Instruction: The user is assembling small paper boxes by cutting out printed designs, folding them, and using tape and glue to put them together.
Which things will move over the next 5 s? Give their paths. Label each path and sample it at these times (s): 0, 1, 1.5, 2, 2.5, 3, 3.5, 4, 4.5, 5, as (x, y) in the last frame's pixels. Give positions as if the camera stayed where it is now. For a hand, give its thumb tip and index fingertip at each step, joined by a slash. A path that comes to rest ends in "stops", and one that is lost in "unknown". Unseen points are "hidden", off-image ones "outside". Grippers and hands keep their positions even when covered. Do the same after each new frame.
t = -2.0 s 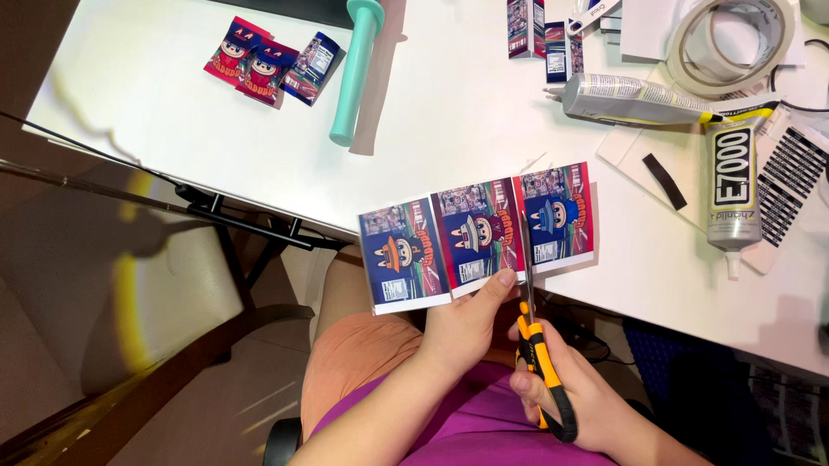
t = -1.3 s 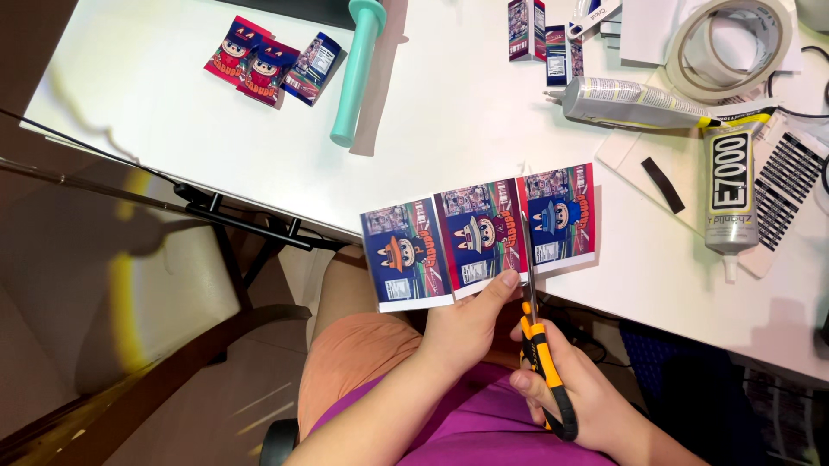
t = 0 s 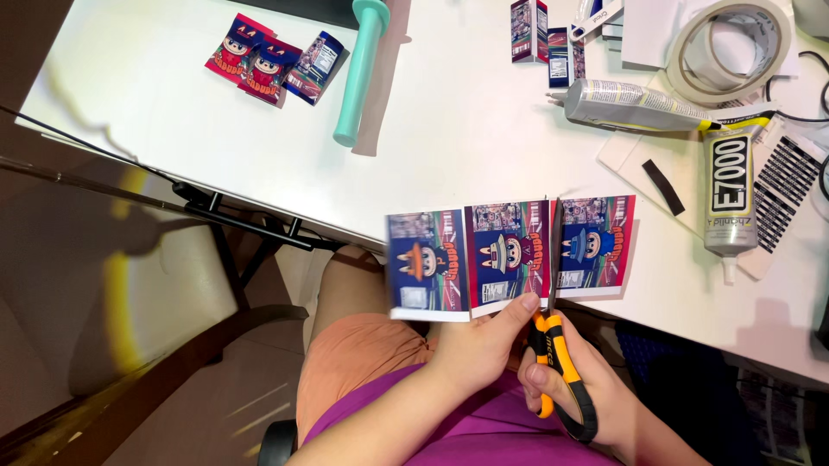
orange and black scissors: (548, 324) (547, 322) (550, 320) (540, 315) (596, 319) (590, 294) (581, 320) (542, 95) (486, 123) (485, 132)
printed wrapper with blue-hat character: (593, 246) (594, 242) (591, 238) (594, 209) stops
printed strip with two character designs: (468, 260) (472, 257) (472, 259) (423, 200) (483, 130) (482, 97) (458, 98) stops
left hand: (530, 296)/(524, 267) (532, 295)/(529, 265) (535, 294)/(533, 267) (487, 229)/(483, 218) (507, 203)/(495, 194) (471, 163)/(397, 81) (487, 190)/(497, 189) (433, 205)/(426, 184) (444, 180)/(439, 173) (439, 171)/(432, 170)
right hand: (526, 366)/(517, 327) (524, 364)/(520, 327) (525, 358)/(520, 323) (553, 369)/(514, 334) (611, 393)/(564, 337) (612, 370)/(556, 311) (600, 400)/(553, 326) (551, 157)/(567, 89) (488, 183)/(510, 154) (481, 182)/(502, 168)

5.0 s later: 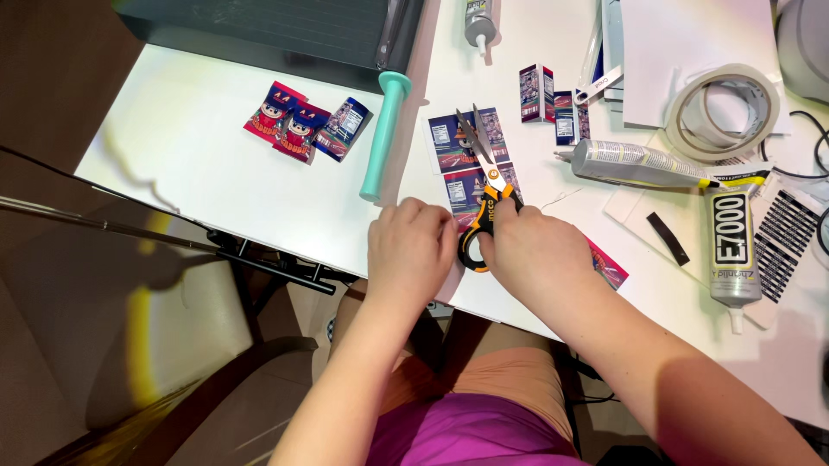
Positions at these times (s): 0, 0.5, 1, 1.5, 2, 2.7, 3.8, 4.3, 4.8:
orange and black scissors: (495, 188) (495, 187) (494, 189) (512, 222) (530, 325) (515, 304) (524, 340) (483, 214) (482, 204)
left hand: (452, 224)/(445, 223) (447, 194)/(440, 194) (410, 223)/(407, 230) (415, 258)/(414, 240) (418, 250)/(414, 248) (417, 263)/(415, 250) (430, 293)/(429, 242) (435, 290)/(434, 295) (452, 274)/(457, 285)
right hand: (492, 235)/(511, 221) (497, 238)/(511, 204) (485, 234)/(509, 206) (518, 247)/(525, 213) (586, 351)/(549, 326) (564, 329)/(533, 304) (582, 422)/(525, 337) (478, 261)/(492, 253) (577, 206)/(570, 188)

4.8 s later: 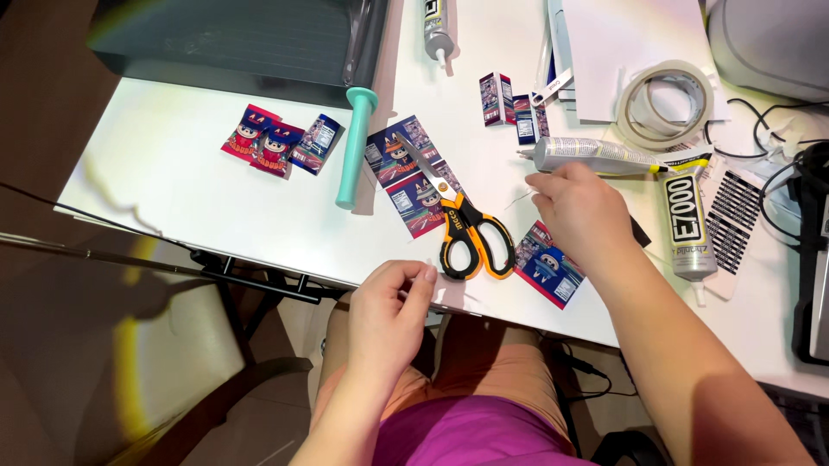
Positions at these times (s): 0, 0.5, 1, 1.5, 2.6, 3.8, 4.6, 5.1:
printed wrapper with blue-hat character: (549, 265) (549, 265) (549, 265) (549, 265) (549, 265) (533, 268) (521, 263) (513, 248)
thin white paper sliver: (521, 198) (503, 279) (517, 279) (601, 265) hidden hidden hidden hidden
left hand: (427, 268)/(433, 278) (467, 252)/(468, 259) (507, 281)/(491, 263) (503, 283)/(499, 269) (439, 303)/(435, 286) (457, 289)/(460, 278) (506, 301)/(498, 291) (521, 313)/(516, 273)
right hand: (542, 198)/(535, 182) (507, 274)/(500, 270) (515, 291)/(507, 272) (612, 274)/(608, 267) (788, 148)/(773, 135) (531, 338)/(529, 285) (547, 307)/(530, 284) (525, 322)/(519, 271)

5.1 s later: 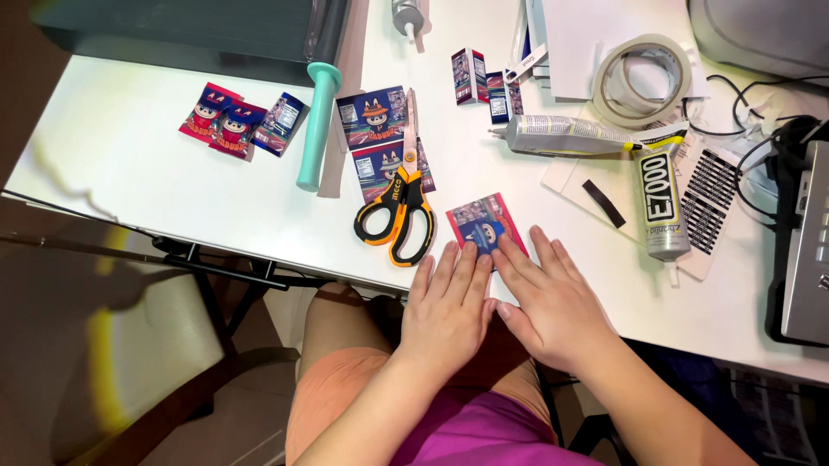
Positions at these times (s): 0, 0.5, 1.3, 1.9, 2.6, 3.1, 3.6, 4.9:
printed wrapper with blue-hat character: (486, 232) (491, 243) (502, 259) (494, 268) (522, 294) (517, 277) (518, 279) (510, 275)
left hand: (494, 297)/(489, 256) (500, 296)/(473, 270) (500, 291)/(486, 250) (482, 298)/(479, 266) (513, 309)/(506, 281) (508, 252)/(509, 236) (518, 298)/(514, 285) (498, 286)/(495, 285)
right hand: (498, 307)/(494, 255) (491, 309)/(504, 255) (526, 210)/(524, 222) (487, 307)/(497, 267) (543, 298)/(546, 277) (528, 277)/(535, 274) (519, 257)/(526, 254) (515, 305)/(520, 302)

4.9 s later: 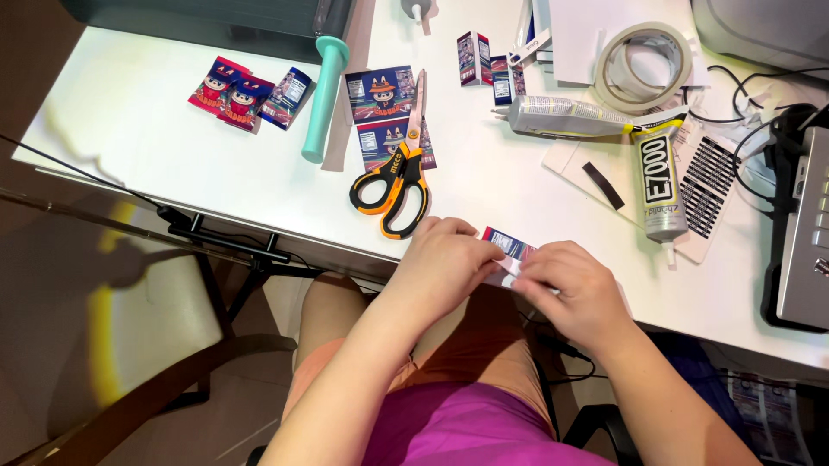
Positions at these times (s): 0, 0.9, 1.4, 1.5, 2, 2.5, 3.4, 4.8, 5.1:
printed wrapper with blue-hat character: (508, 254) (520, 225) (526, 229) (526, 244) (540, 270) (507, 257) (505, 249) (509, 233) (504, 233)
left hand: (496, 265)/(493, 265) (517, 236)/(513, 213) (517, 243)/(514, 201) (523, 262)/(516, 199) (519, 275)/(528, 234) (507, 230)/(505, 225) (508, 274)/(493, 226) (509, 299)/(512, 260) (501, 278)/(511, 256)
right hand: (512, 282)/(518, 279) (521, 260)/(517, 253) (515, 281)/(514, 255) (524, 285)/(518, 270) (563, 271)/(572, 266) (519, 267)/(526, 254) (518, 234)/(539, 225) (505, 243)/(520, 199) (498, 225)/(522, 196)

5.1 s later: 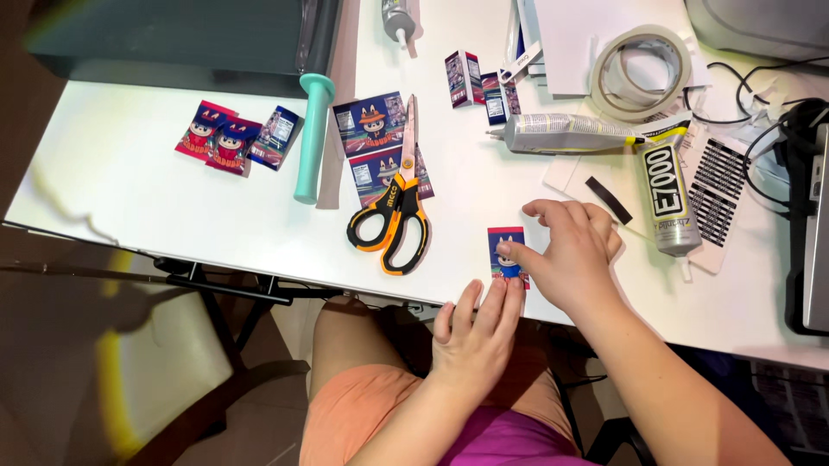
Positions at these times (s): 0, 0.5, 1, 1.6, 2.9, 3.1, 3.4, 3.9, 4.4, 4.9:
printed wrapper with blue-hat character: (508, 256) (501, 251) (493, 254) (492, 257) (499, 325) (500, 332) (504, 337) (515, 336) (501, 308) (481, 253)
left hand: (509, 305)/(517, 283) (506, 305)/(515, 289) (500, 307)/(511, 288) (506, 305)/(513, 285) (473, 318)/(493, 310) (475, 324)/(487, 309) (477, 329)/(491, 312) (464, 331)/(477, 312) (462, 316)/(453, 286) (522, 300)/(514, 278)
right hand: (501, 247)/(524, 214) (495, 270)/(513, 209) (472, 229)/(514, 187) (515, 270)/(514, 228) (523, 325)/(525, 291) (531, 338)/(534, 298) (534, 341)/(531, 286) (529, 334)/(527, 275) (543, 313)/(548, 266) (514, 292)/(518, 240)

